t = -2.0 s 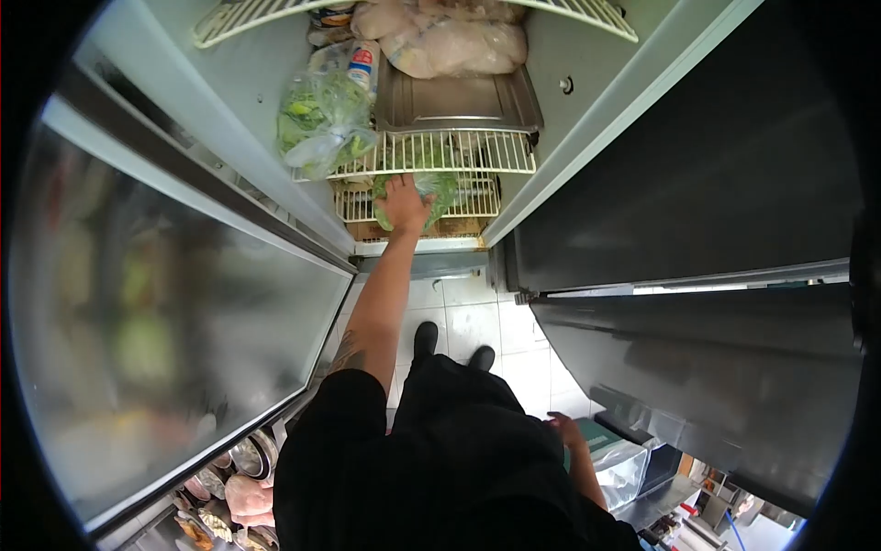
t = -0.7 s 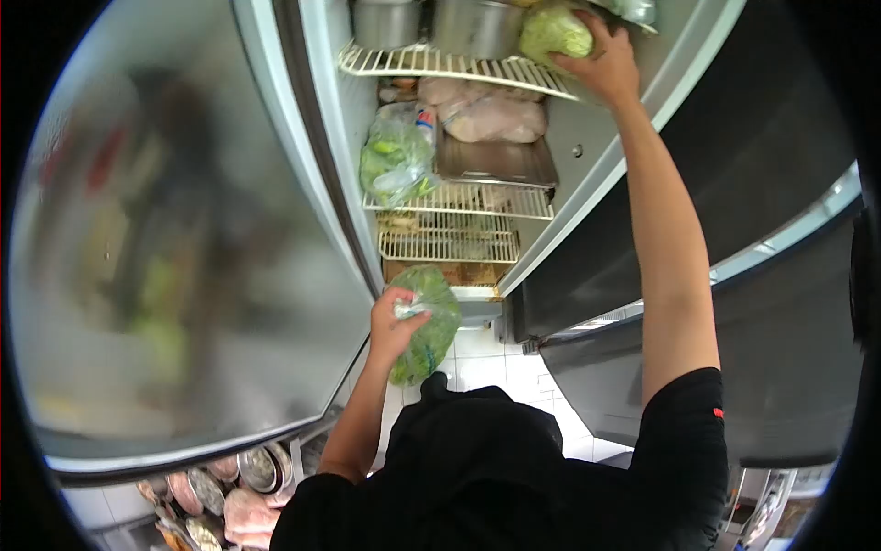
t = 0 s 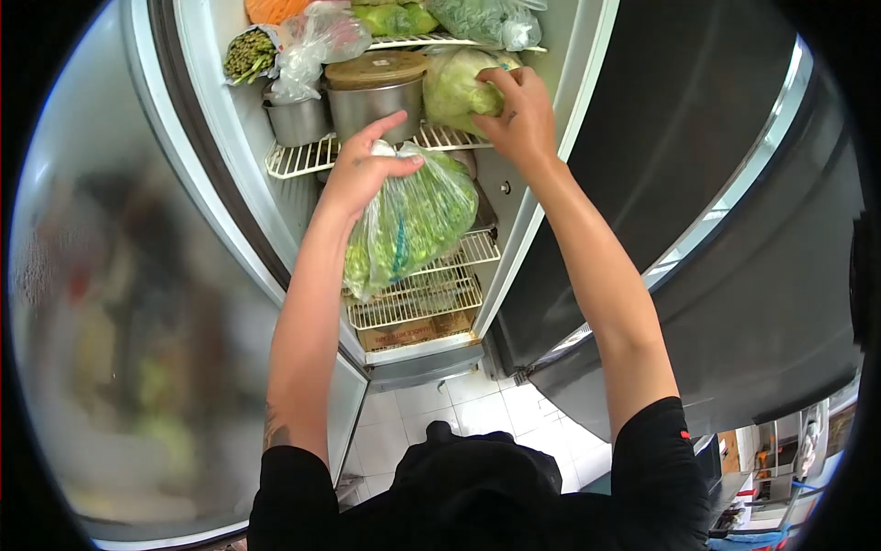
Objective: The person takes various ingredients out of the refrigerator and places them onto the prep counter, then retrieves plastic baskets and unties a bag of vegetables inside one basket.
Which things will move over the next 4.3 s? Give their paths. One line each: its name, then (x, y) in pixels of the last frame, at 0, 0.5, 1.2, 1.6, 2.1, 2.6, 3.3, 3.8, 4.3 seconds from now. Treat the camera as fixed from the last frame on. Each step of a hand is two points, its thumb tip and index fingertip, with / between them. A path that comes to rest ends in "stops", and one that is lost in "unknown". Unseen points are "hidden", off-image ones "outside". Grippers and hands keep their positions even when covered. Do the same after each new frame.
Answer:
bag of leafy greens: (410, 218) (407, 212) (455, 286) (435, 370) (477, 444) (495, 453) (528, 509) outside outside
bag of pale chopped cabbage: (465, 90) (490, 112) (503, 171) (513, 273) (606, 419) hidden hidden hidden hidden
left hand: (418, 160)/(404, 115) (419, 149)/(413, 117) (460, 227)/(459, 190) (465, 347)/(477, 306) (538, 471)/(547, 443) (554, 477)/(563, 458) (580, 545)/(587, 535) outside outside
right hand: (484, 115)/(485, 80) (493, 171)/(509, 119) (612, 211)/(567, 182) (565, 283)/(538, 265) (641, 420)/(617, 405) unknown

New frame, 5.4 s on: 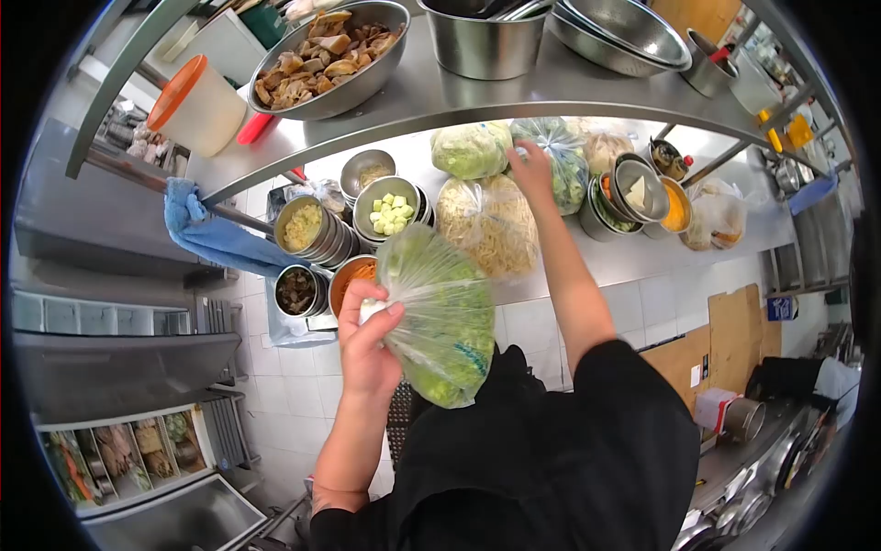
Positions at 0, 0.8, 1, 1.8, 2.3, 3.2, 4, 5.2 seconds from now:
bag of leafy greens: (435, 314) (526, 174) (526, 174) (526, 174) (526, 174) (526, 174) (526, 174) hidden
glass refrigerator door: (172, 523) (172, 523) (172, 523) (172, 523) (161, 541) (108, 487) (111, 465) hidden
dark gray refrigerator door: (124, 369) (124, 369) (124, 369) (121, 369) (116, 344) (123, 346) (106, 366) (142, 417)
left hand: (399, 309)/(379, 297) (331, 474)/(325, 463) (299, 520)/(294, 513) (208, 542)/(206, 546) outside (112, 443)/(112, 444) (233, 433)/(226, 421) (197, 335)/(199, 329)
right hand: (511, 154)/(520, 148) (551, 220)/(552, 214) (490, 325)/(490, 333) (129, 349)/(124, 326) (135, 338)/(136, 322) (141, 369)/(143, 356) (151, 416)/(148, 399) (284, 368)/(289, 370)

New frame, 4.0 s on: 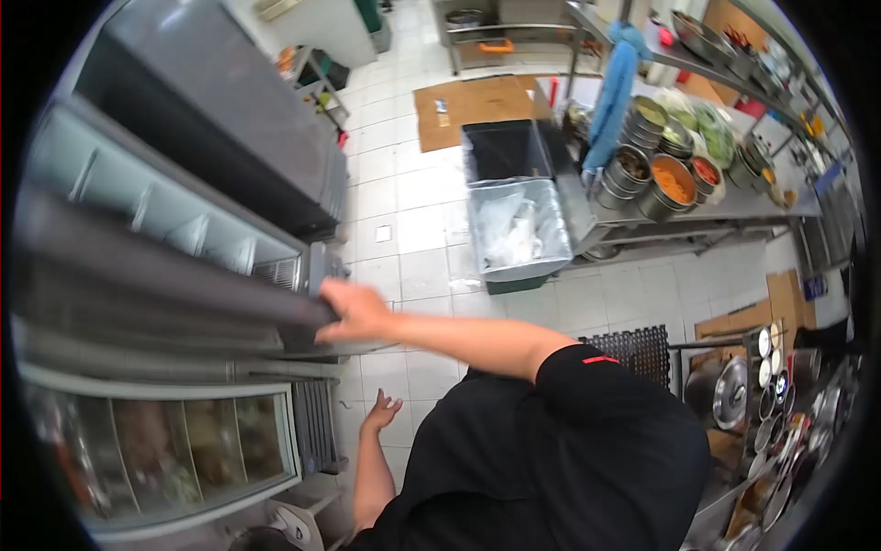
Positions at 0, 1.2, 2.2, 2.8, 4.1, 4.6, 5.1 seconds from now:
dark gray refrigerator door: (172, 282) (212, 383) hidden hidden hidden hidden hidden
left hand: (400, 400)/(376, 388) (330, 274)/(329, 269) (357, 174)/(358, 178) (370, 74)/(370, 76) (354, 41)/(354, 44) (289, 8)/(286, 12) (282, 2)/(282, 5)
right hand: (321, 338)/(325, 301) (500, 297)/(505, 301) (478, 109)/(478, 110) (478, 73)/(479, 77) outside/(355, 2) outside (286, 1)/(288, 1)

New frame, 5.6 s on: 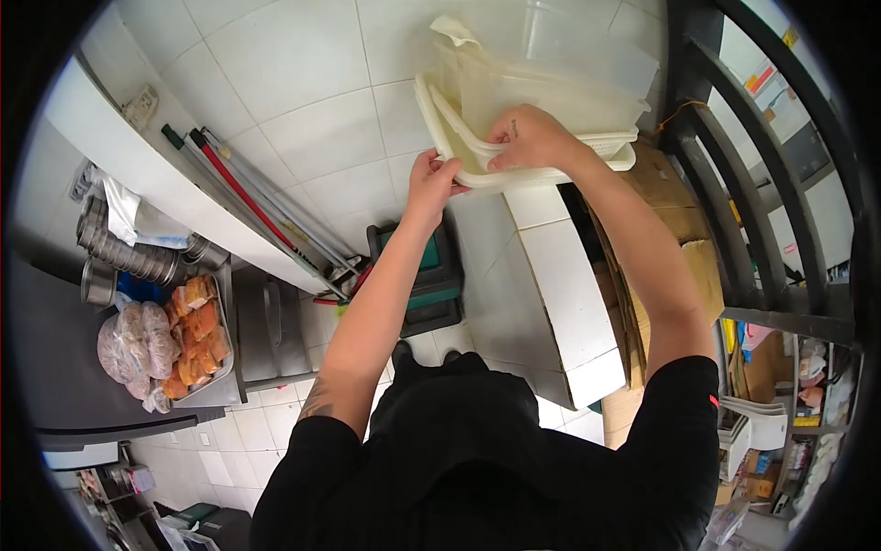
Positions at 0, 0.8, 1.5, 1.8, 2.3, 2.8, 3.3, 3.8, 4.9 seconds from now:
white perforated plastic basket: (516, 154) (521, 161) (517, 161) (510, 169) (500, 160) (507, 178) (494, 189) (445, 189) (462, 208)
white perforated plastic basket: (516, 168) (520, 173) (516, 175) (503, 180) (494, 176) (499, 192) (484, 204) (435, 206) (456, 222)
white basket stacked with a translucent tub of cloths: (523, 91) (536, 108) (528, 106) (503, 111) (504, 104) (528, 107) (534, 114) (489, 100) (487, 128)
small clear plastic container: (606, 72) (637, 115) (630, 110) (609, 110) (616, 95) (614, 63) (618, 69) (605, 103) (647, 232)
left hand: (458, 156)/(453, 152) (442, 160)/(451, 160) (458, 172)/(454, 162) (455, 182)/(450, 170) (457, 186)/(446, 171) (448, 173)/(439, 168) (433, 179)/(427, 177) (370, 198)/(364, 196) (430, 219)/(424, 219)
right hand: (498, 169)/(497, 148) (471, 203)/(481, 180) (478, 194)/(491, 177) (472, 204)/(481, 187) (483, 186)/(493, 174) (494, 184)/(490, 157) (495, 189)/(499, 182) (437, 133)/(454, 111) (487, 232)/(481, 205)

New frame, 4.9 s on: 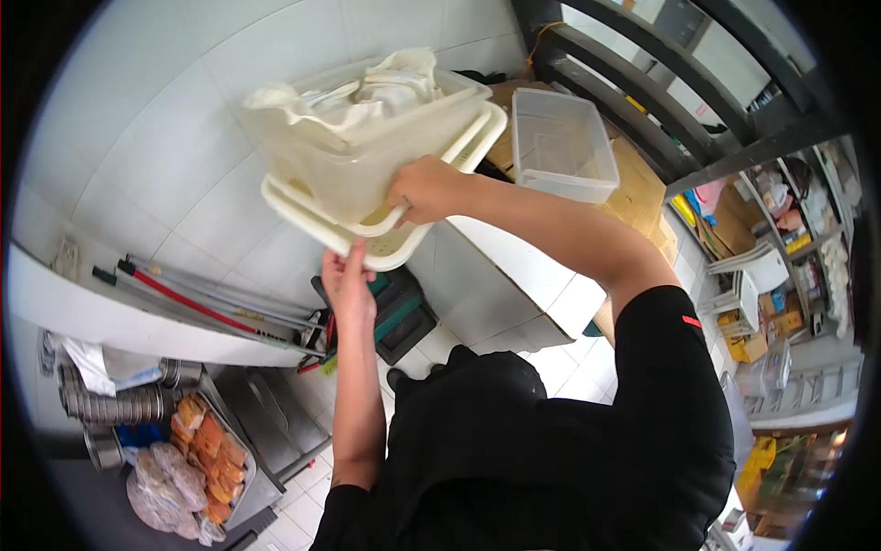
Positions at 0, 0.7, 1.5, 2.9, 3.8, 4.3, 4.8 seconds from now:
white perforated plastic basket: (379, 218) (356, 218) (296, 311) outside outside outside hidden
white perforated plastic basket: (379, 231) (357, 232) (303, 317) outside outside outside hidden
white basket stacked with a translucent tub of cloths: (369, 138) (347, 138) (352, 99) hidden hidden hidden hidden
left hand: (353, 239)/(349, 242) (337, 237)/(331, 243) (268, 406)/(261, 391) outside outside outside unknown
right hand: (409, 226)/(393, 205) (397, 196)/(384, 190) (395, 142)/(379, 131) outside outside outside unknown

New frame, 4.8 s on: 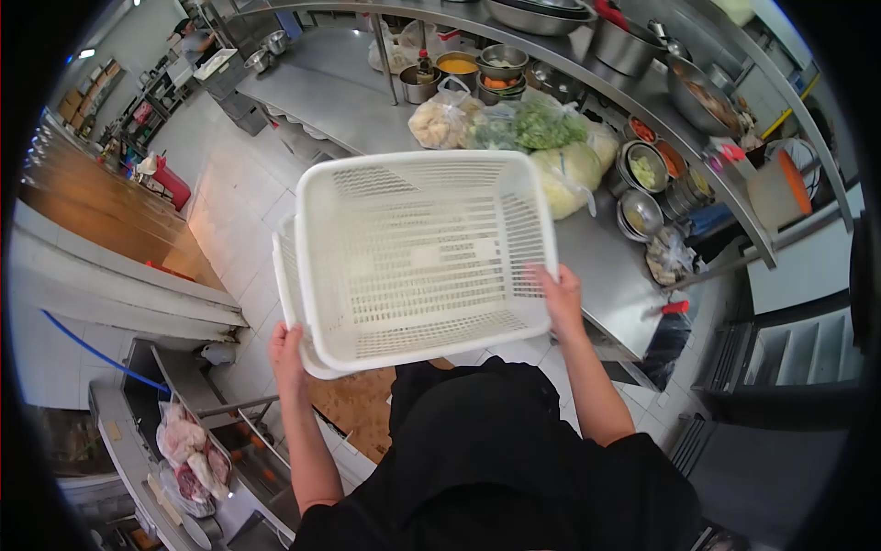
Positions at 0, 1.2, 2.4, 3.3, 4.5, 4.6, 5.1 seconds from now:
bag of pale chopped cabbage: (566, 179) (566, 179) (376, 128) (377, 120) stops
white perforated plastic basket: (428, 258) (601, 329) (566, 272) (581, 268) (546, 231) (546, 230) (556, 217)
white perforated plastic basket: (402, 278) (339, 88) stops
bag of broccoli florets: (496, 132) (496, 132) (496, 132) (501, 153) (557, 187) (557, 210) (568, 214)
left hand: (293, 326)/(297, 326) (513, 178)/(512, 160) (373, 123)/(372, 119) (503, 164)/(497, 138) (524, 154)/(532, 148) (527, 185)/(537, 182) (559, 195)/(568, 195)
right hand: (541, 270)/(537, 269) (635, 387)/(633, 388) (616, 310)/(617, 314) (617, 322)/(617, 323) (593, 284)/(595, 288) (594, 282)/(596, 287) (595, 233)/(600, 225)

